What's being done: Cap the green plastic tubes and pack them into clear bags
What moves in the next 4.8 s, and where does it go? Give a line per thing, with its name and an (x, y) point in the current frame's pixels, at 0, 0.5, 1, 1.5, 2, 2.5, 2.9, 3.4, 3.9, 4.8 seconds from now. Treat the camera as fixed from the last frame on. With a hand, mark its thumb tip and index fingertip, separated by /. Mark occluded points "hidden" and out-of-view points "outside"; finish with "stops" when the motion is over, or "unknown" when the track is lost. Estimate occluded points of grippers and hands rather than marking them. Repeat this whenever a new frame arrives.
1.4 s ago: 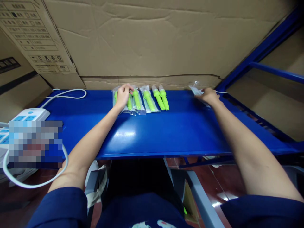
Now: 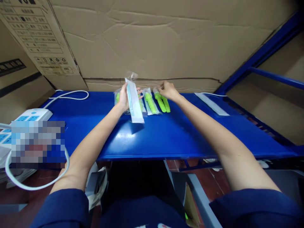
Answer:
clear plastic bag with paper insert: (134, 101) (134, 103) (134, 105) (137, 110) (137, 111) (136, 111) (136, 111) (135, 109) (134, 109) (137, 106)
green tube with clear cap: (160, 101) (158, 103) (164, 88) (165, 63) (159, 70) (150, 80) (145, 88) (138, 99) (135, 108) (137, 107)
left hand: (127, 79)/(136, 87) (127, 84)/(137, 85) (130, 86)/(141, 89) (139, 89)/(149, 93) (139, 89)/(150, 93) (139, 88)/(151, 93) (145, 94)/(146, 90) (143, 90)/(145, 89) (143, 90)/(142, 86) (142, 89)/(145, 89)
right hand: (159, 89)/(159, 87) (152, 95)/(155, 95) (160, 76)/(161, 85) (166, 50)/(175, 53) (159, 54)/(163, 60) (146, 67)/(155, 61) (145, 74)/(153, 65) (143, 76)/(144, 77) (141, 77)/(140, 86) (140, 79)/(143, 90)

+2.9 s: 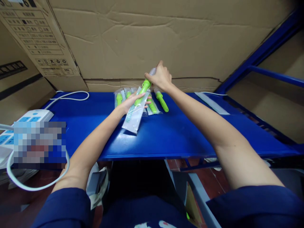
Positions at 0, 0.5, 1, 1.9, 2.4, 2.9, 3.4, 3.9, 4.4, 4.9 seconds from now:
clear plastic bag with paper insert: (136, 111) (135, 108) (135, 108) (136, 106) (136, 107) (144, 117) (147, 117) stops
green tube with clear cap: (144, 88) (138, 99) (135, 108) (136, 107) (137, 107) (145, 116) (147, 116) stops
left hand: (145, 94)/(146, 90) (143, 91)/(145, 89) (142, 90)/(142, 86) (142, 89)/(145, 89) (144, 88)/(145, 88) (141, 94)/(143, 94) (143, 95)/(142, 94) (143, 96)/(143, 94) (145, 93)/(139, 95) (146, 92)/(142, 99)
right hand: (144, 74)/(152, 66) (142, 76)/(143, 77) (141, 77)/(139, 86) (139, 79)/(143, 90) (135, 86)/(142, 91) (140, 96)/(146, 99) (146, 98)/(146, 93) (149, 100)/(151, 98) (146, 99)/(152, 100) (148, 96)/(151, 97)

